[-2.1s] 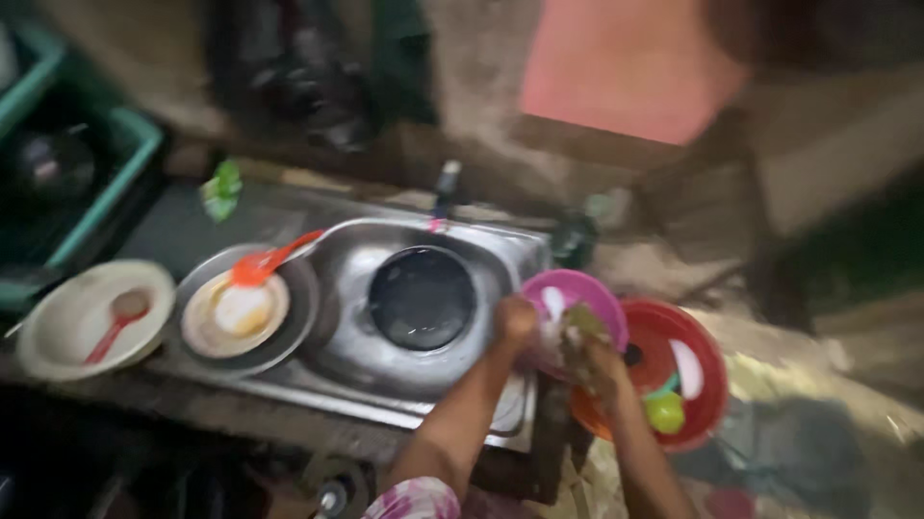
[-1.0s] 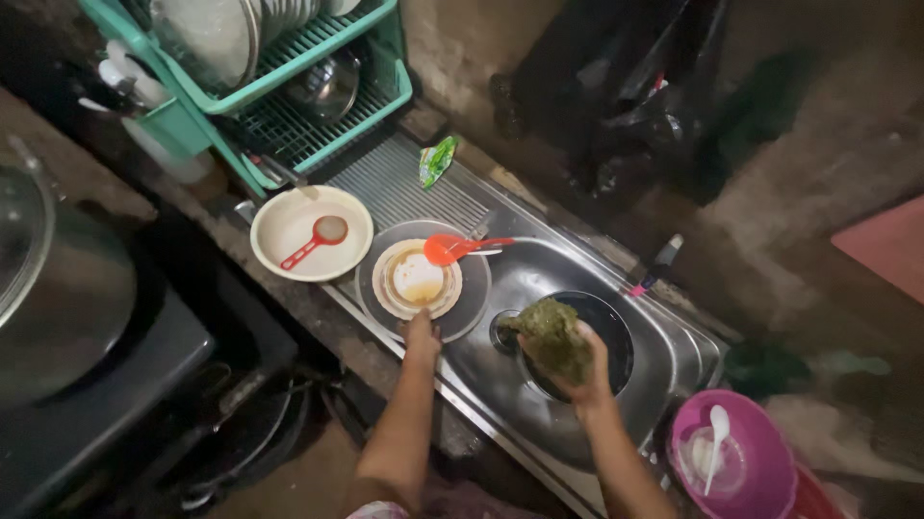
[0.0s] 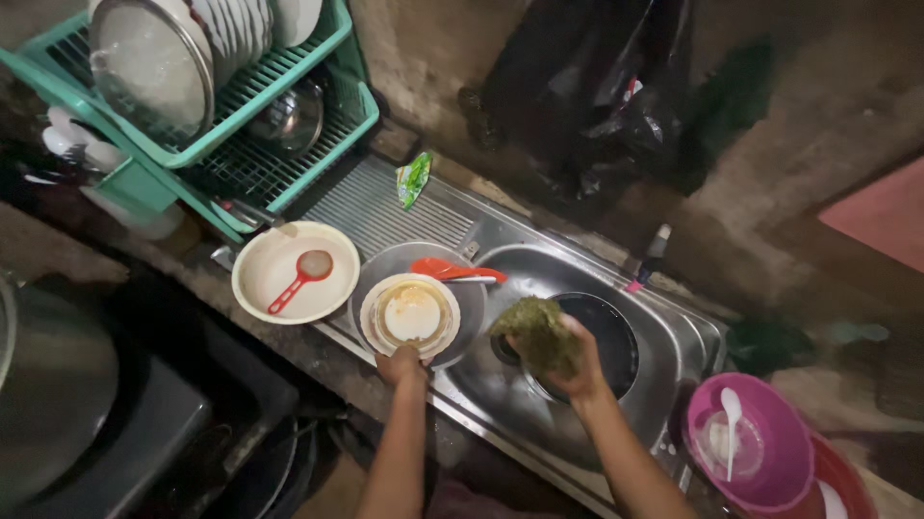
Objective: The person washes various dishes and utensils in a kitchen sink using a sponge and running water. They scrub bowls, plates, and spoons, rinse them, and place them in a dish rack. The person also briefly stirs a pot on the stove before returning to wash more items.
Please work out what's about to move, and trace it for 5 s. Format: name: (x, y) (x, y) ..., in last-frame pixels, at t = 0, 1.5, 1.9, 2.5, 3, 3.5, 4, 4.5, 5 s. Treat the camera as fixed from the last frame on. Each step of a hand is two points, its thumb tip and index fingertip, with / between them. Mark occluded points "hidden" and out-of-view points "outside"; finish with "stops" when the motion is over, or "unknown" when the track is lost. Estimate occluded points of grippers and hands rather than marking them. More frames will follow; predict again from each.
green scouring sponge: (537, 334) (735, 437) stops
small yellow-rimmed white dish: (411, 313) (535, 375) (510, 370) (497, 369) (574, 357) (594, 359) (537, 305) (485, 281) (588, 317)
white bowl with red floral pattern: (410, 317) (531, 384) (512, 388) (487, 340) (474, 330) (464, 339) (474, 333) (457, 325) (446, 296)
left hand: (412, 343)/(391, 338) (501, 410)/(474, 378) (479, 406)/(455, 374) (465, 368)/(462, 316) (448, 354)/(429, 310) (441, 366)/(421, 327) (453, 354)/(444, 321) (452, 316)/(442, 294) (430, 317)/(412, 282)
right hand: (563, 314)/(531, 305) (577, 368)/(586, 356) (521, 360)/(530, 349) (508, 366)/(500, 366) (582, 359)/(591, 343) (593, 364)/(605, 357) (548, 325)/(550, 306) (511, 294)/(512, 270) (582, 328)/(604, 312)

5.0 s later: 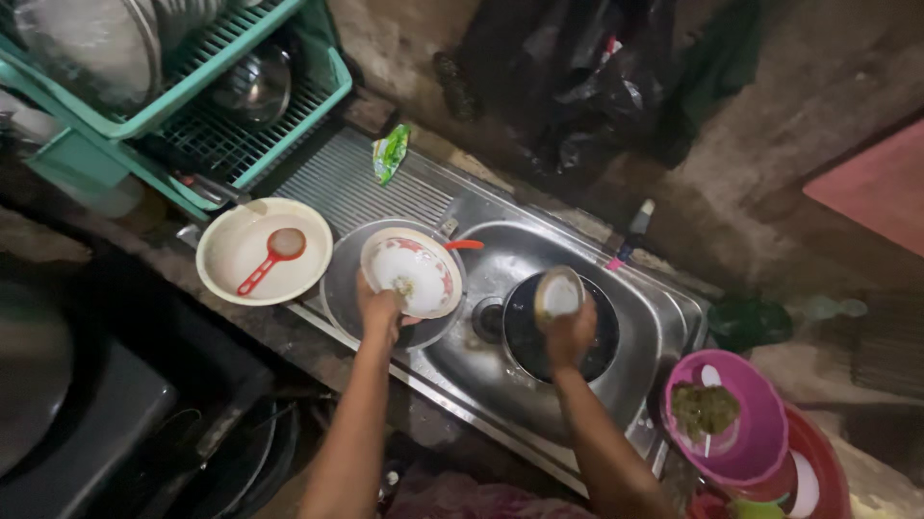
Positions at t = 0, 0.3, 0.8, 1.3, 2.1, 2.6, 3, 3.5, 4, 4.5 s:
small yellow-rimmed white dish: (559, 296) (564, 340) (526, 313) (486, 288) (455, 288) (441, 291) (441, 286) (422, 290) (427, 280) (530, 316)
white bowl with red floral pattern: (410, 274) (398, 288) (381, 299) stops
left hand: (399, 297)/(380, 261) (390, 312)/(366, 286) (376, 323)/(349, 312) (384, 315)/(350, 319) (418, 279)/(440, 270) (390, 283)/(423, 270) (392, 281)/(418, 274) (411, 307)/(402, 260) (420, 302)/(415, 263) (500, 299)/(505, 294)
right hand: (555, 307)/(577, 290) (579, 346)/(590, 329) (538, 329)/(543, 317) (509, 299)/(509, 277) (438, 306)/(461, 271) (441, 327)/(447, 295) (420, 332)/(412, 303) (450, 309)/(436, 300) (433, 320)/(428, 313) (582, 340)/(579, 331)

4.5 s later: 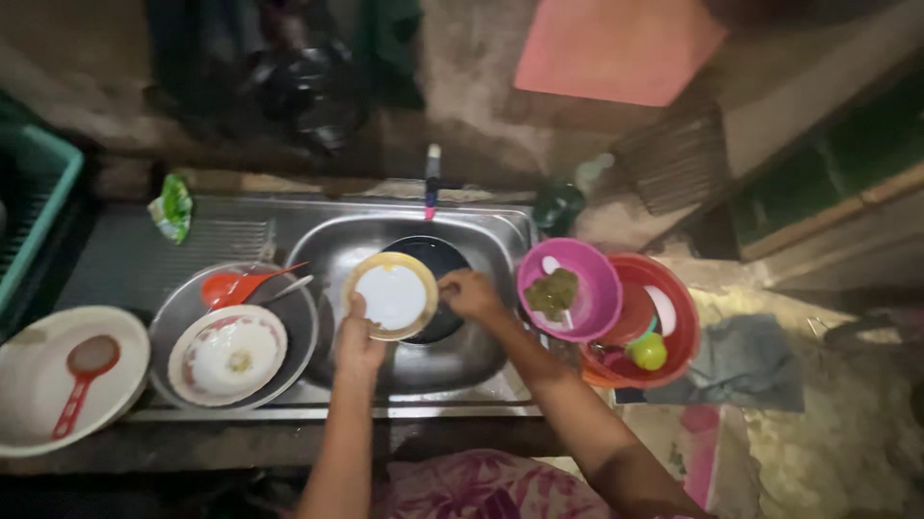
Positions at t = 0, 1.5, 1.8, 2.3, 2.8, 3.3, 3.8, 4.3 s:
green scouring sponge: (552, 293) (475, 293) (460, 273) (348, 436) outside outside outside outside
small yellow-rimmed white dish: (391, 296) (469, 299) (451, 321) (379, 407) outside outside outside outside
left hand: (354, 294)/(360, 287) (421, 293)/(454, 281) (399, 319)/(428, 301) (314, 458)/(343, 401) outside outside outside outside
right hand: (444, 293)/(439, 287) (480, 312)/(471, 301) (465, 279)/(460, 261) (364, 451)/(331, 438) outside outside outside outside

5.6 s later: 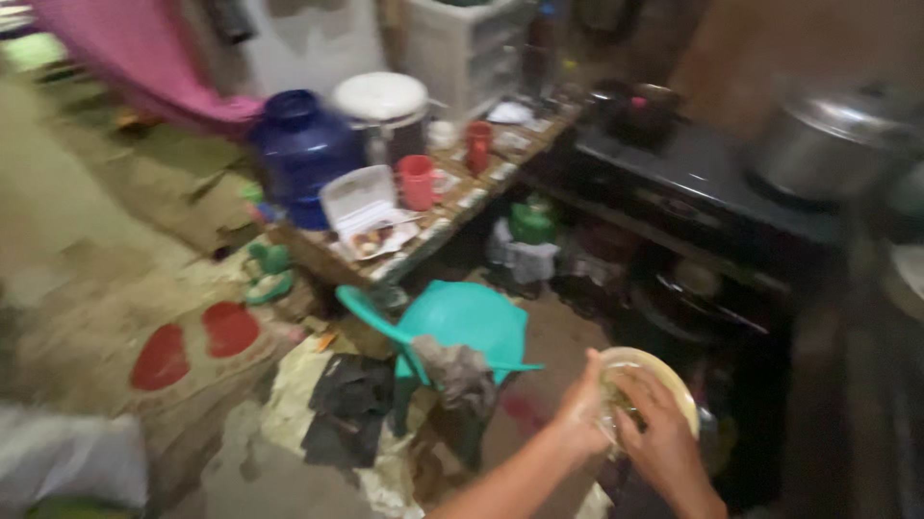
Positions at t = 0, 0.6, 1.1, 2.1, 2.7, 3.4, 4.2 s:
green scouring sponge: (621, 399) (721, 387) outside outside outside outside outside
small yellow-rimmed white dish: (645, 402) (734, 411) (902, 469) outside outside outside outside
left hand: (592, 355)/(627, 366) (689, 349)/(727, 375) (868, 390)/(909, 428) outside outside outside outside
right hand: (622, 410)/(620, 377) (717, 405)/(728, 373) (917, 431)/outside outside outside outside outside

